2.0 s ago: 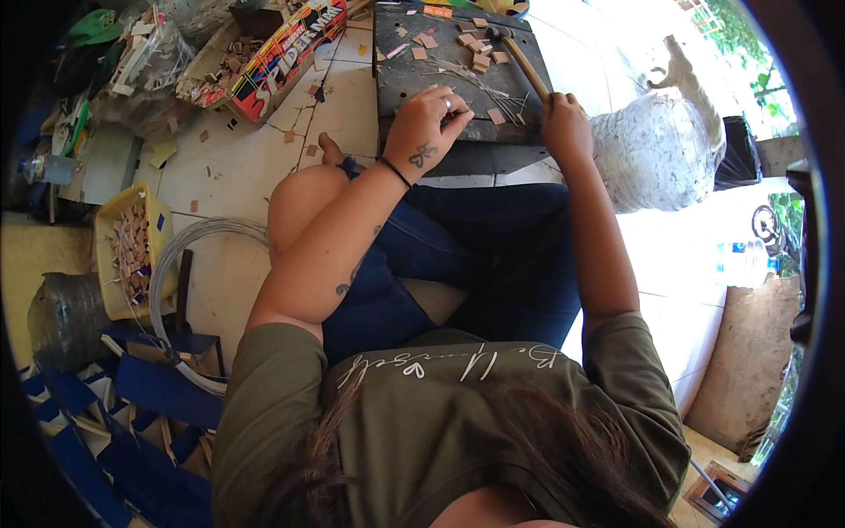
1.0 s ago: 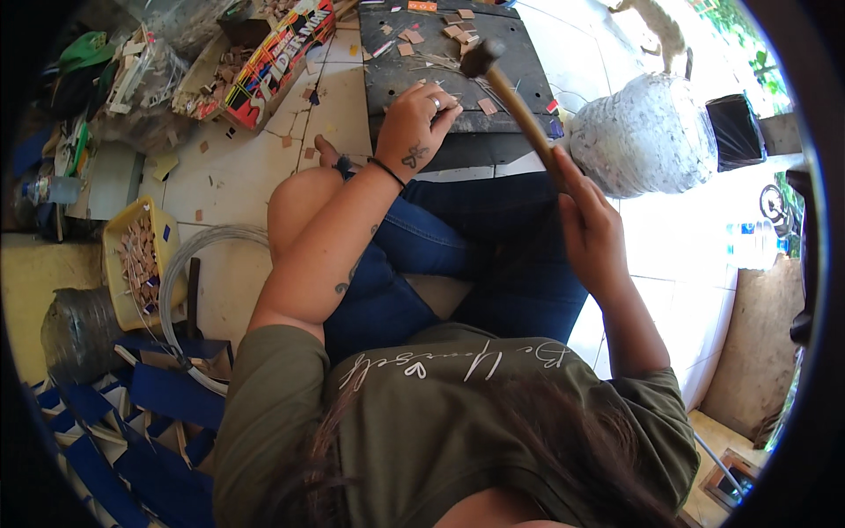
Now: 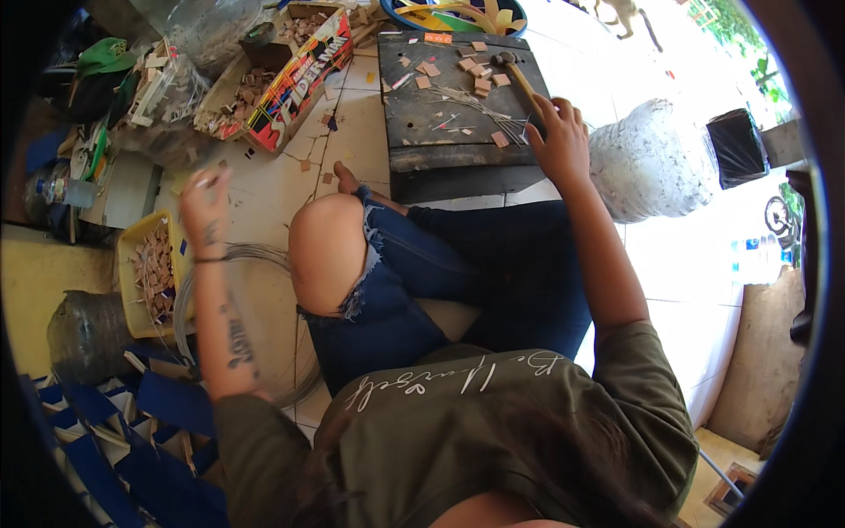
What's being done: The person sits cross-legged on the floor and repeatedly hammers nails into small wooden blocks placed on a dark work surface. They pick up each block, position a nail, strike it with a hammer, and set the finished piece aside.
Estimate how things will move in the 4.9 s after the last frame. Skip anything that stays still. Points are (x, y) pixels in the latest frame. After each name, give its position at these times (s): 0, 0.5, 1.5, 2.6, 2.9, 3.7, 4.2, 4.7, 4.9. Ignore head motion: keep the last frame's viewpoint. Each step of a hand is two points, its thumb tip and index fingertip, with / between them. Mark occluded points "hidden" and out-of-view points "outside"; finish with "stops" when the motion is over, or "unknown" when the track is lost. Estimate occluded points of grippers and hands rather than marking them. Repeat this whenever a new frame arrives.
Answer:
small wooden block: hidden hidden (445, 118) (455, 144) (456, 144) (457, 144) (456, 144) (459, 136) hidden
thin metal nail: hidden hidden (511, 109) (470, 140) (470, 141) (473, 140) (472, 140) hidden hidden
left hand: (223, 174)/(217, 175) (174, 182)/(158, 165) (456, 121)/(454, 110) (465, 148)/(463, 138) (465, 148)/(463, 139) (466, 148)/(463, 138) (466, 148)/(462, 138) (473, 139)/(469, 136) (474, 138)/(469, 138)
right hand: (531, 126)/(535, 98) (478, 104)/(484, 100) (517, 120)/(509, 115) (479, 135)/(482, 131) (477, 135)/(480, 130) (481, 134)/(485, 131) (480, 135)/(483, 131) (479, 133)/(485, 124) (538, 129)/(552, 117)

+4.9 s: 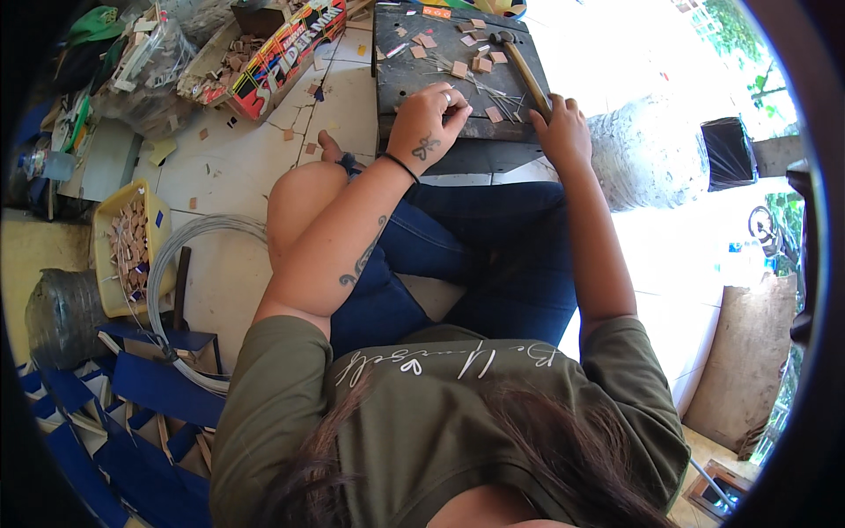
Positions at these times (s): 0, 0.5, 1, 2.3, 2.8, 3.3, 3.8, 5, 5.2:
wooden-handled hammer: (531, 79) (529, 117) (520, 134) (542, 114) (527, 152) (493, 162) (497, 157) (523, 131) (514, 134)
small wooden block: hidden hidden hidden hidden (430, 113) (432, 120) (435, 120) (448, 109) (448, 110)
left hand: (467, 111)/(463, 111) (467, 113)/(461, 112) (466, 111)/(459, 111) (460, 108)/(455, 108) (437, 123)/(435, 108) (438, 129)/(433, 121) (438, 132)/(432, 126) (459, 112)/(451, 112) (458, 110)/(451, 111)
right hand: (532, 109)/(547, 100) (563, 189)/(558, 151) (561, 211)/(557, 164) (567, 198)/(567, 157) (545, 216)/(546, 183) (519, 224)/(518, 186) (527, 222)/(527, 184) (551, 208)/(552, 167) (551, 205)/(547, 160)

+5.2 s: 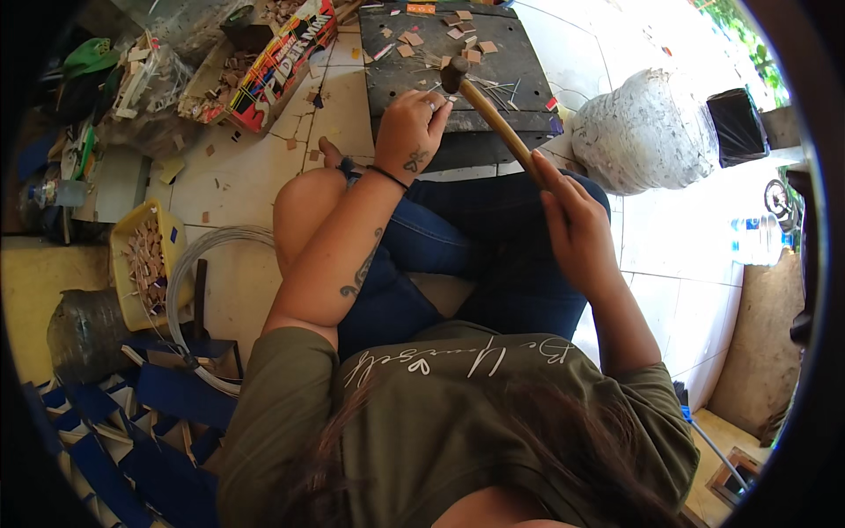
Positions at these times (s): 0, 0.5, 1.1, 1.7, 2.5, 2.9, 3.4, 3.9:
wooden-handled hammer: (499, 124) (501, 126) (513, 60) stops
small wooden block: (446, 61) (446, 61) (446, 61) (471, 55) (447, 101) (448, 110) (447, 111) (446, 103)
thin metal nail: hidden hidden hidden hidden (478, 81) (467, 108) (464, 110) hidden
left hand: (450, 105)/(443, 106) (449, 107)/(441, 113) (211, 146)/(204, 149) (212, 127)/(197, 108) (456, 107)/(455, 96) (460, 117)/(455, 109) (461, 118)/(457, 109) (468, 110)/(465, 105)
right hand: (549, 193)/(541, 148) (553, 195)/(547, 151) (520, 90)/(525, 69) (485, 71)/(487, 71) (489, 86)/(485, 85) (471, 97)/(478, 96) stops

